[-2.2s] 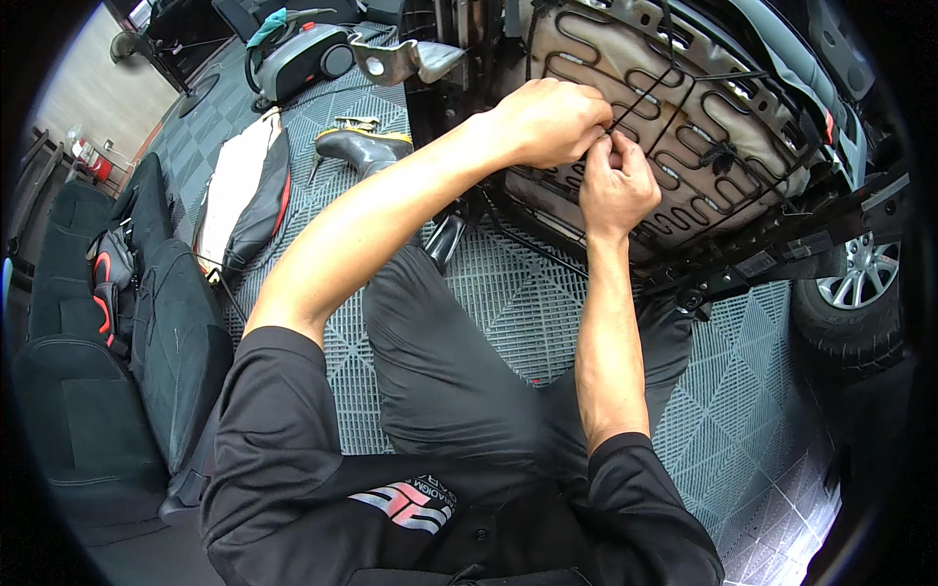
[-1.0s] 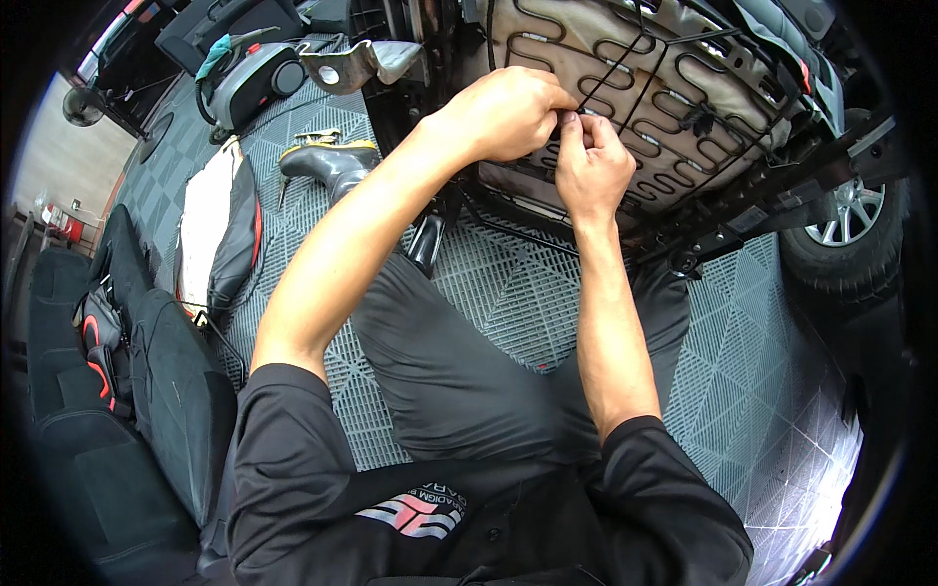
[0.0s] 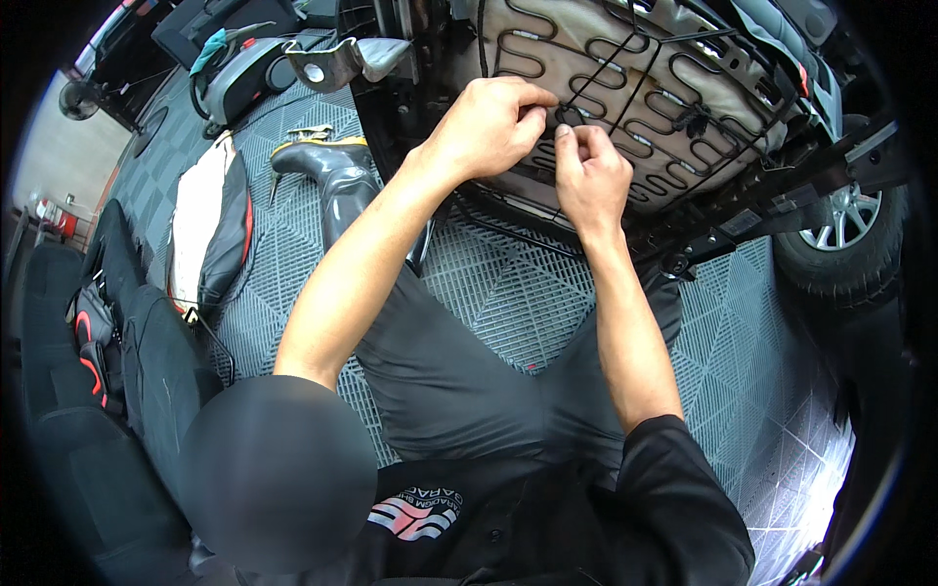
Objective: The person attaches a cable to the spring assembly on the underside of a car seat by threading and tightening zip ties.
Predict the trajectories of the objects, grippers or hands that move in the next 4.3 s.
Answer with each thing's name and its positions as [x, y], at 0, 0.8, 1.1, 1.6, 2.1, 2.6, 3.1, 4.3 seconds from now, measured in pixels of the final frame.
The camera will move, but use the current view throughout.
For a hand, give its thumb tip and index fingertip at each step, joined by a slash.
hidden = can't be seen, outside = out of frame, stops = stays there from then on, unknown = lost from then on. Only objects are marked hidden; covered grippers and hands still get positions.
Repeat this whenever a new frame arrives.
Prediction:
left hand: [544, 110]/[550, 95] [538, 109]/[548, 92] [543, 126]/[557, 105] [563, 113]/[559, 102] [561, 113]/[558, 99] [554, 112]/[553, 96] [555, 113]/[551, 99] [552, 120]/[544, 113]
right hand: [561, 130]/[567, 139] [549, 135]/[556, 146] [553, 135]/[560, 147] [582, 116]/[583, 116] [575, 113]/[582, 105] [556, 147]/[565, 107] [572, 137]/[574, 108] [580, 122]/[586, 113]

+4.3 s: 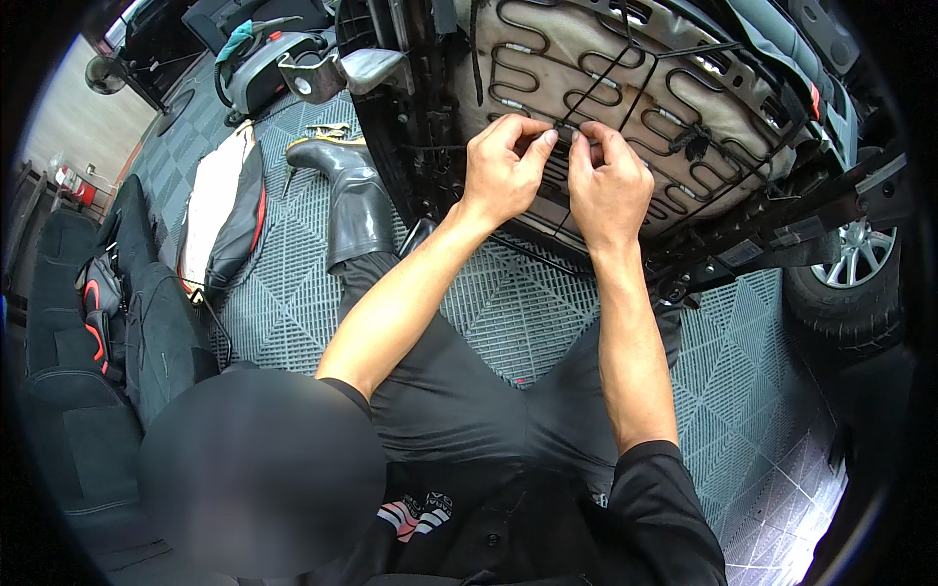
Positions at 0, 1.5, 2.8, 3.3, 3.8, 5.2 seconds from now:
long thin black cable: [595, 85] [590, 84] [612, 69] [599, 102] stops
short black tie cord: [475, 66] [475, 66] [475, 66] [475, 66] [471, 66] [493, 47]
left hand: [552, 134]/[545, 126] [546, 139]/[541, 126] [569, 128]/[563, 120] [531, 120]/[517, 112] [478, 99]/[469, 97] [505, 121]/[505, 108]
right hand: [580, 137]/[587, 129] [573, 146]/[590, 149] [595, 89]/[576, 107] [613, 134]/[608, 129] [562, 153]/[556, 152] outside

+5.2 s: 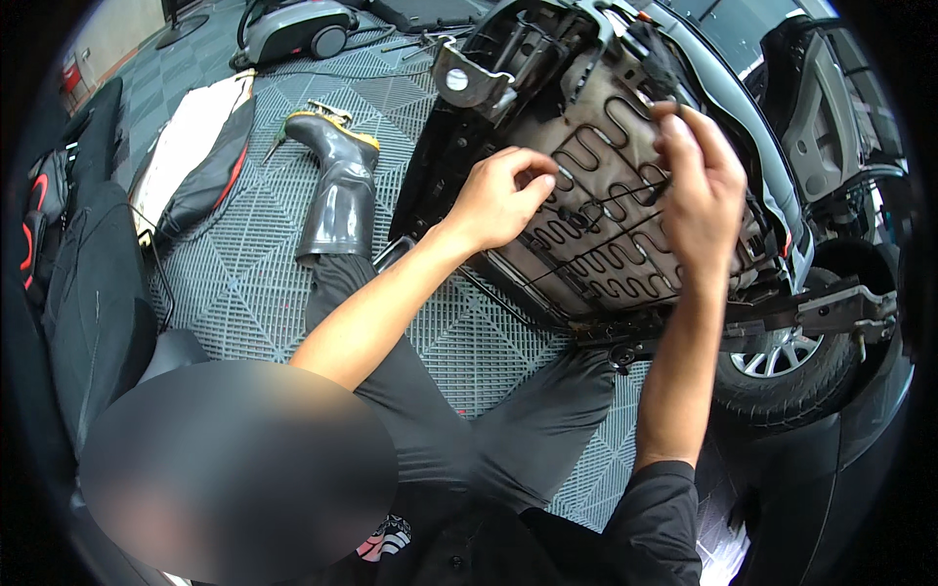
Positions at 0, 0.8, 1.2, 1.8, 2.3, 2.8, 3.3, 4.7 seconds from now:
short black tie cord: [569, 117] [585, 119] [592, 127] [611, 123] [596, 113] [591, 130] [600, 133] [636, 89]
left hand: [553, 183]/[552, 171] [588, 148]/[583, 120] [589, 143]/[584, 123] [614, 133]/[596, 110] [585, 122]/[577, 129] [585, 118]/[583, 142] [608, 129]/[596, 127] [624, 93]/[616, 89]
right hand: [662, 120]/[649, 112] [636, 128]/[642, 120] [620, 157]/[636, 127] [625, 150]/[609, 121] [608, 176]/[620, 123] [584, 158]/[594, 143] [606, 94]/[598, 123] [653, 90]/[659, 84]

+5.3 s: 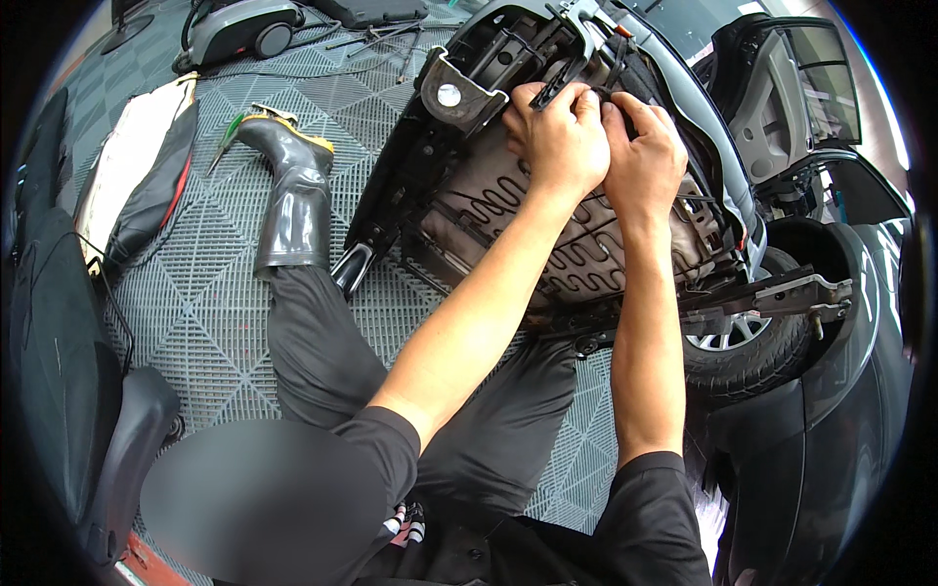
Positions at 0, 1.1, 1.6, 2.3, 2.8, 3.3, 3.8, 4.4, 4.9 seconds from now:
short black tie cord: [602, 95] [598, 105] [589, 97] [581, 97] [597, 96] [603, 96] [600, 95] stops
left hand: [592, 99]/[588, 101] [583, 89]/[578, 93] [578, 89]/[566, 87] [567, 100]/[570, 100] [596, 118]/[586, 101] [586, 99]/[576, 92] [588, 92]/[591, 92] [591, 98]/[590, 93] [593, 100]/[586, 99]
right hand: [611, 108]/[617, 95] [594, 124]/[590, 100] [596, 122]/[583, 94] [598, 107]/[593, 91] [607, 91]/[596, 112] [624, 99]/[631, 98] [608, 109]/[612, 96] [591, 133]/[592, 101] [596, 136]/[595, 97]

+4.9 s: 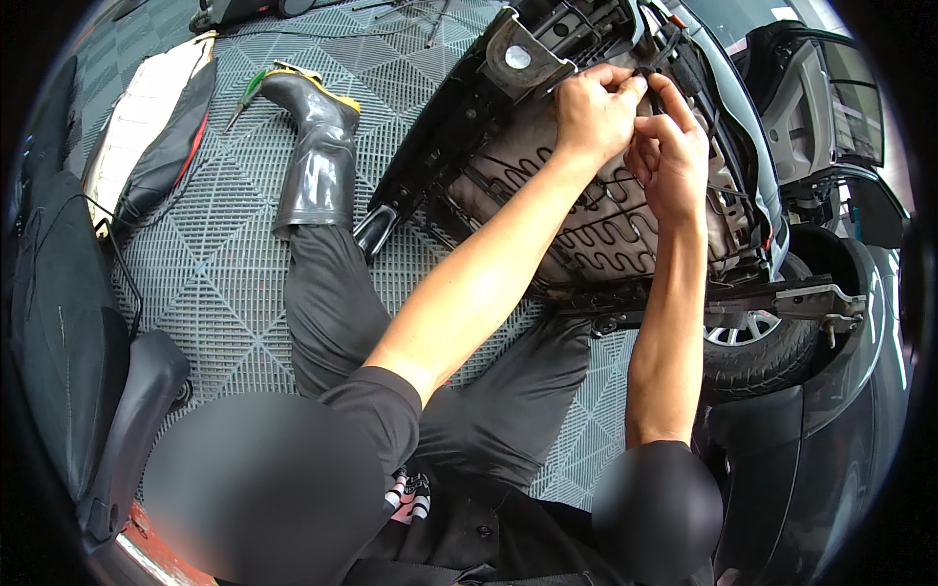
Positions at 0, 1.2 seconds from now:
right hand: [643, 118]/[642, 79] [667, 80]/[675, 72]

